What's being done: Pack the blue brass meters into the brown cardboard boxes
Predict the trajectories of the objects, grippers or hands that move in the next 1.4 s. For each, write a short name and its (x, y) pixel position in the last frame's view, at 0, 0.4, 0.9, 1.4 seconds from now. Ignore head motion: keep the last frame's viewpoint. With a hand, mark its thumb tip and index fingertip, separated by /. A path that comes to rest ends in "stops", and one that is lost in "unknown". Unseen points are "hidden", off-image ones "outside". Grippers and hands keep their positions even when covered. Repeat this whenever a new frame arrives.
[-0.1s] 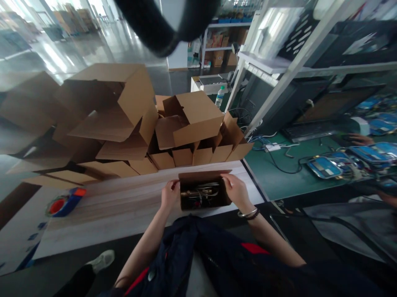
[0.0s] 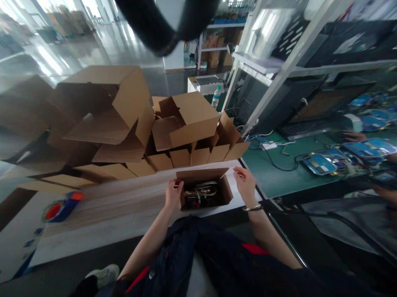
small brown cardboard box: (204, 189) (200, 191) (200, 197) (201, 193)
left hand: (182, 184)/(181, 182) (183, 187)/(181, 182) (193, 214)/(192, 186) (193, 203)/(196, 189)
right hand: (228, 175)/(227, 170) (214, 184)/(214, 179) (215, 207)/(206, 182) (208, 207)/(200, 190)

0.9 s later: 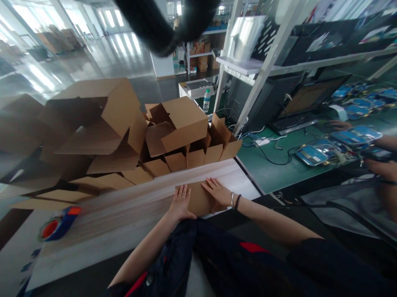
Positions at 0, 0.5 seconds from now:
left hand: (192, 217)/(190, 189) (192, 206)/(194, 192)
right hand: (214, 208)/(203, 184) (207, 208)/(198, 192)

